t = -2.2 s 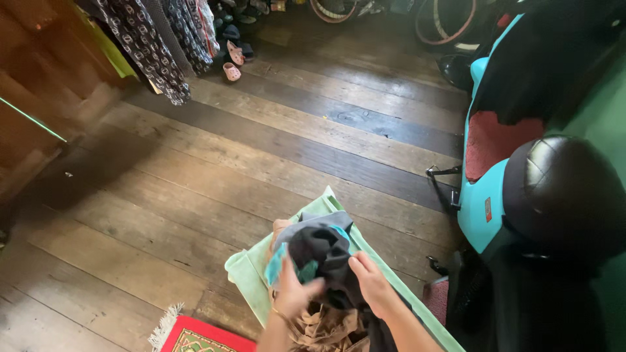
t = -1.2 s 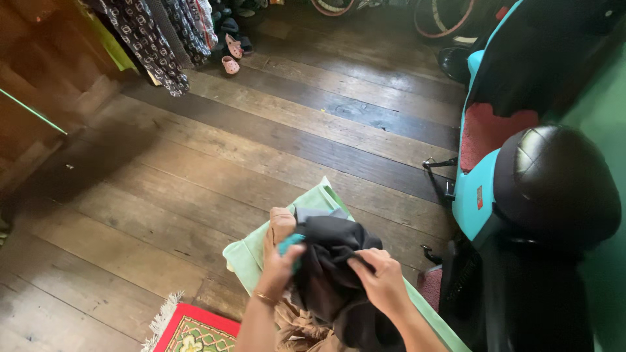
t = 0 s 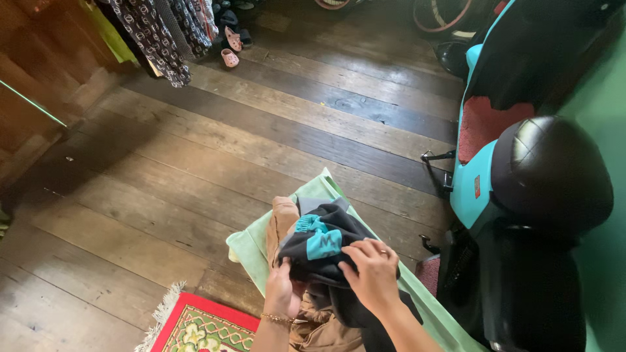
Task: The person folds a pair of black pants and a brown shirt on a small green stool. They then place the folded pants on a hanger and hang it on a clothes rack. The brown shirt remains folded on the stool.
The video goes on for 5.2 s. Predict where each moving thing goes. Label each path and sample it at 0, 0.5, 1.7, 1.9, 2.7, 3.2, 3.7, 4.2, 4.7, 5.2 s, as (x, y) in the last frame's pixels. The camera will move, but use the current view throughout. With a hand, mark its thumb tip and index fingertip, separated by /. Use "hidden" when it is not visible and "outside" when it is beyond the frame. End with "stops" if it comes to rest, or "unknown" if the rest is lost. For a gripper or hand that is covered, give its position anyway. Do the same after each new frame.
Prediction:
black pants with turquoise stripes: (328, 259) (332, 267) (338, 262) (342, 263) (327, 256) (326, 262) (337, 261) (336, 264) (329, 262) (330, 253)
left hand: (286, 256)/(294, 248) (311, 260)/(308, 248) (305, 243)/(289, 224) (333, 254)/(321, 240) (274, 249)/(286, 236) (284, 247)/(302, 238) (326, 260)/(328, 246) (296, 249)/(299, 246) (292, 245)/(297, 240) (294, 249)/(287, 242)
right hand: (346, 263)/(347, 251) (344, 259)/(344, 253) (353, 234)/(354, 231) (347, 237)/(346, 232) (337, 274)/(349, 279) (347, 254)/(345, 251) (354, 240)/(348, 241) (366, 235)/(367, 234) (339, 267)/(342, 257) (347, 246)/(350, 243)

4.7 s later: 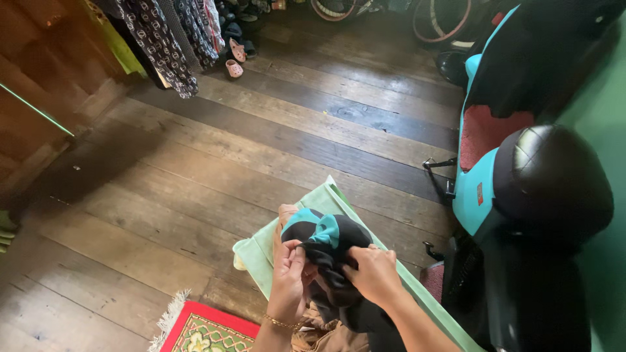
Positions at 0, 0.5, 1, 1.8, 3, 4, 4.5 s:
left hand: (299, 246)/(303, 241) (301, 249)/(294, 243) (312, 260)/(306, 247) (319, 251)/(321, 250) (299, 230)/(296, 219) (305, 247)/(313, 237) (314, 250)/(309, 243)
right hand: (344, 267)/(347, 257) (352, 245)/(356, 242) (345, 269)/(346, 250) (365, 230)/(355, 232) (352, 242)/(354, 233) (352, 252)/(352, 248) (363, 243)/(365, 242)

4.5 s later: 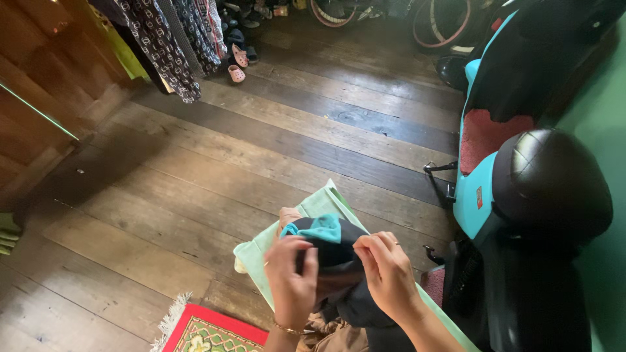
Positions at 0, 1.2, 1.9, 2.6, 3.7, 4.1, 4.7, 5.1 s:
black pants with turquoise stripes: (337, 266) (333, 267) (347, 269) (334, 264) (346, 279) (347, 279) (347, 274) (354, 281)
left hand: (310, 254)/(305, 247) (314, 253)/(317, 251) (327, 245)/(319, 237) (301, 241)/(294, 217) (310, 256)/(313, 256) (322, 280)/(338, 252) (287, 239)/(298, 236) (308, 266)/(311, 282)
right hand: (358, 248)/(361, 246) (351, 256)/(350, 249) (373, 244)/(371, 240) (356, 257)/(356, 247) (386, 267)/(379, 231) (377, 271)/(369, 266) (395, 266)/(390, 257) (392, 265)/(399, 264)

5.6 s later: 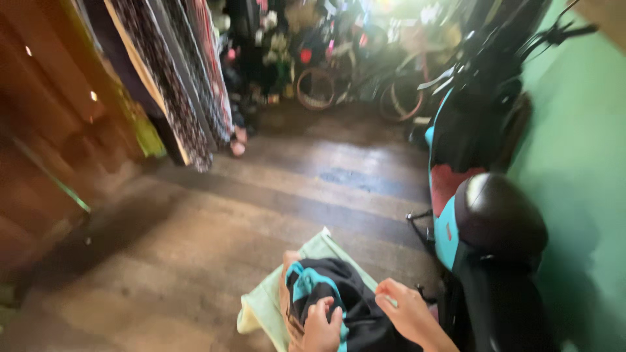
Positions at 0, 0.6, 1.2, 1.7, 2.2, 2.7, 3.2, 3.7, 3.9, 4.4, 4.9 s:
black pants with turquoise stripes: (350, 303) hidden hidden hidden hidden hidden hidden hidden hidden hidden (356, 339)
left hand: (338, 312)/(330, 299) (374, 242)/(367, 229) (507, 184)/(503, 160) unknown
right hand: (377, 297)/(380, 292) (421, 255)/(427, 251) outside unknown

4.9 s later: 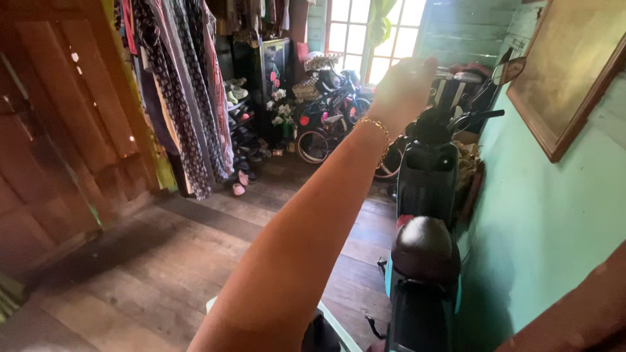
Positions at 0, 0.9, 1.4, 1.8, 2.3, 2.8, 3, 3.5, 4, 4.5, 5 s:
black pants with turquoise stripes: (321, 337) (321, 337) (321, 337) (321, 337) (290, 329) (297, 327) (313, 327) (317, 345) (306, 322) (330, 304) (298, 292)
black plastic hanger: outside (488, 73) (345, 175) (274, 228) (291, 280) (317, 288) (322, 287) (330, 311) (325, 297) (324, 226) (333, 230)
left hand: (432, 60)/(429, 75) (414, 95)/(416, 98) (317, 172)/(312, 170) (257, 237)/(257, 239) (267, 291)/(265, 292) (275, 306)/(275, 298) (306, 343)/(311, 335) (307, 336)/(303, 320) (318, 303)/(314, 297) (291, 295)/(289, 273) (269, 238)/(261, 235)
right hand: (579, 95)/(582, 83) (495, 134)/(518, 106) (357, 192)/(359, 177) (309, 256)/(306, 239) (300, 289)/(299, 283) (320, 293)/(323, 295) (321, 294)/(327, 295) (329, 318)/(332, 323) (326, 312)/(327, 304) (329, 255)/(329, 248) (331, 250)/(336, 251)

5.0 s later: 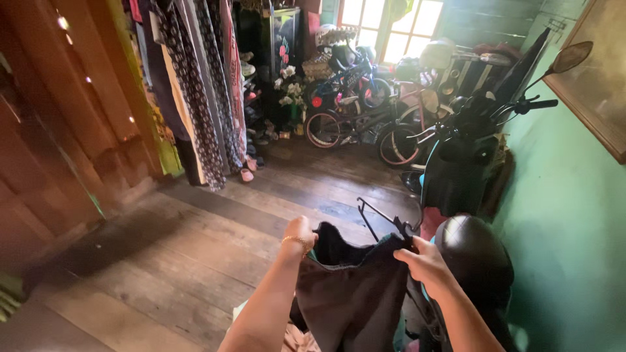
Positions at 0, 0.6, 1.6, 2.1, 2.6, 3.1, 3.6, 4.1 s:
black pants with turquoise stripes: (352, 295) (324, 276) (315, 272) (341, 263) (339, 218) (320, 149) (284, 126) (211, 90)
black plastic hanger: (396, 233) (360, 219) (346, 218) (370, 183) (371, 124) outside (283, 0) outside
left hand: (316, 238)/(306, 234) (333, 204)/(333, 205) (285, 184)/(288, 183) (315, 193)/(319, 173) (295, 123)/(294, 117) (264, 10)/outside (312, 22)/(304, 15) outside
right hand: (396, 254)/(401, 255) (405, 197)/(395, 194) (356, 225)/(359, 236) (383, 188)/(384, 194) (451, 176)/(457, 174) (453, 57)/(455, 65) (344, 36)/(365, 29) (258, 37)/(274, 25)

